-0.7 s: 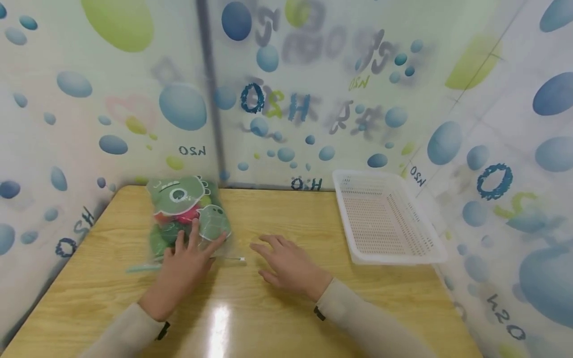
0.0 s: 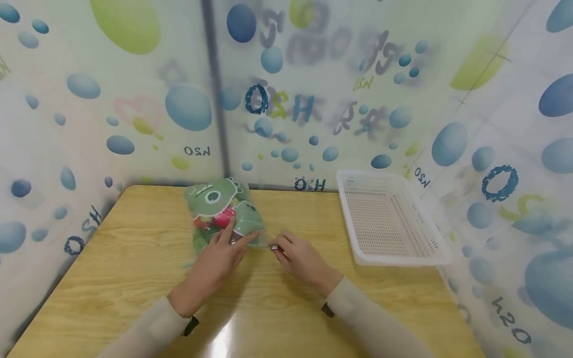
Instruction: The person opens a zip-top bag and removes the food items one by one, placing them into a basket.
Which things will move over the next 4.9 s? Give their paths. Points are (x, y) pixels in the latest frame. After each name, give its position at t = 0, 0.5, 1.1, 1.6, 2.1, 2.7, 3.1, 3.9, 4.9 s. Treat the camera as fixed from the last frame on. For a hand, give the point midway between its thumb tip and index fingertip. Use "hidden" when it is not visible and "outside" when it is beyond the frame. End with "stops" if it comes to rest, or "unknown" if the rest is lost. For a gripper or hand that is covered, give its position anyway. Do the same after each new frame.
green printed zip-top bag: (224, 221) (254, 218) (265, 218) (262, 219) (262, 219) (264, 217) (266, 215) stops
left hand: (245, 242) (273, 240) (281, 238) (284, 243) (280, 244) (261, 243) (248, 243) (216, 242) (246, 234)
right hand: (265, 249) (290, 245) (297, 239) (285, 243) (283, 243) (290, 239) (296, 234) (311, 225) (310, 224)

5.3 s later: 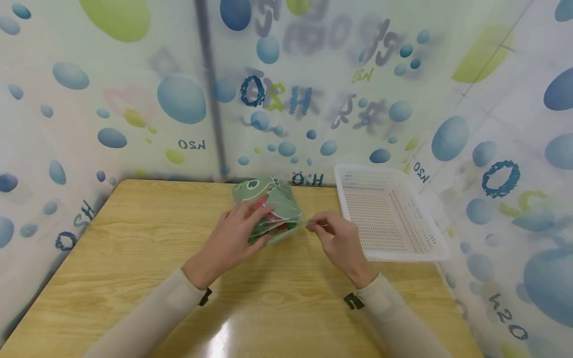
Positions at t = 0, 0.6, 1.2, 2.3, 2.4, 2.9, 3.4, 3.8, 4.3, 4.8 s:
green printed zip-top bag: (265, 212) (268, 216) (261, 220) (255, 218) (254, 219) (247, 220) stops
dark green lime: hidden hidden (269, 238) (269, 238) (268, 232) (262, 242) (267, 247) (288, 236) (347, 198) (364, 206)
left hand: (267, 222) (271, 218) (258, 222) (250, 215) (247, 215) (239, 220) (243, 221) (245, 218) (239, 214) (234, 216)
right hand: (306, 225) (301, 225) (295, 215) (264, 236) (263, 234) (251, 245) (255, 250) (275, 239) (333, 201) (354, 208)

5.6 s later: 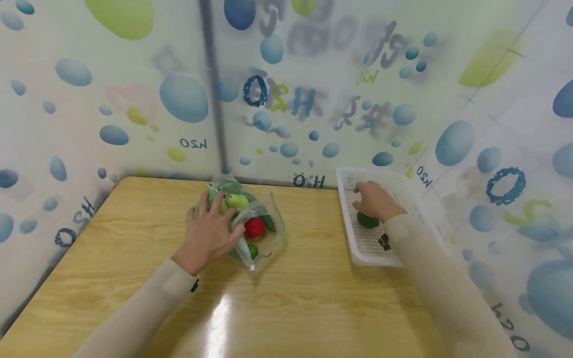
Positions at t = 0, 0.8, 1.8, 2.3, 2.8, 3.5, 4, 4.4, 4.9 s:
long green pepper: (252, 251) (252, 251) (245, 245) (240, 245) (238, 238) (268, 228) (323, 191) (358, 184) (359, 199)
left hand: (234, 214) (231, 229) stops
right hand: (350, 198) (258, 230) (241, 249) (240, 244) (245, 233) (284, 220) (335, 192) (369, 187) (369, 197)

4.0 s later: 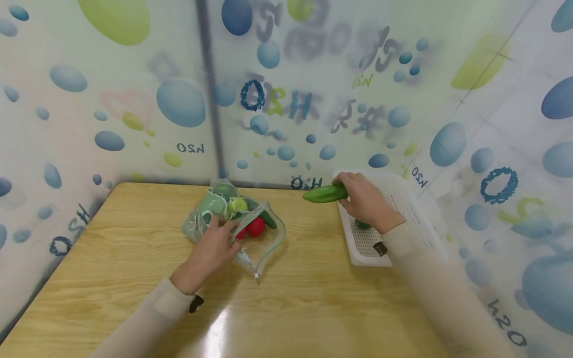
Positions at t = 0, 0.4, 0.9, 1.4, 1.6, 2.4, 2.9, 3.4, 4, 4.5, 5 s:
long green pepper: (326, 194) (357, 186) (358, 201) stops
dark red fruit: (256, 227) (256, 227) (256, 227) (256, 227) (256, 227) (256, 227) (256, 229) (258, 233) (261, 232) (279, 217) (328, 192)
right hand: (333, 193) (366, 189) (366, 198) (355, 187) (341, 186) (254, 229) (247, 226) (246, 233) (248, 233) (269, 220) (320, 193)

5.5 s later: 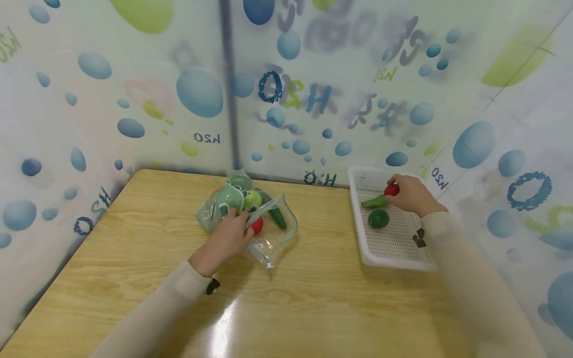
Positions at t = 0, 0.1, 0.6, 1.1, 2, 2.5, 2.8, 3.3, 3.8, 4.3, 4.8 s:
dark red fruit: (392, 191) (395, 193) (395, 208) (405, 213) stops
bright red apple: (257, 226) (257, 226) (257, 226) (257, 226) (257, 226) (257, 226) (260, 226) (261, 228) (264, 228) (270, 225) (284, 217)
left hand: (245, 223) (245, 223) (246, 222) (245, 223) (247, 211) (242, 208) stops
right hand: (383, 192) (387, 195) (390, 211) (388, 201) (297, 219) (259, 224) (254, 225) (252, 228) (255, 229) (261, 227) (275, 219)

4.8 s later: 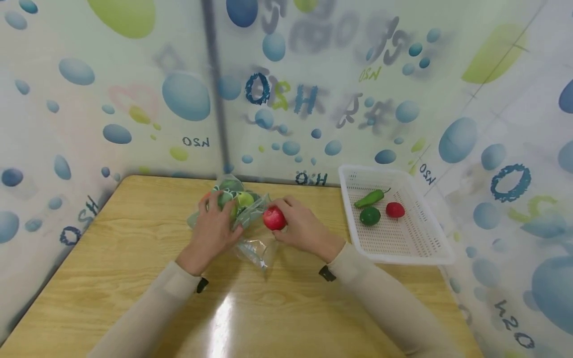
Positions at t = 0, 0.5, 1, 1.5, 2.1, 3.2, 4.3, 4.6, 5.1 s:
bright red apple: (275, 218) (318, 196) (358, 183) (358, 189) (353, 193) stops
yellow-green pear: hidden hidden (235, 213) (235, 213) (235, 213) (235, 213) (252, 237) stops
left hand: (231, 214) (232, 211) (230, 211) (231, 213) (230, 212) (230, 219) (236, 226) (235, 223) (227, 227)
right hand: (266, 220) (310, 198) (351, 183) (353, 191) (349, 191) (261, 239) (245, 234) stops

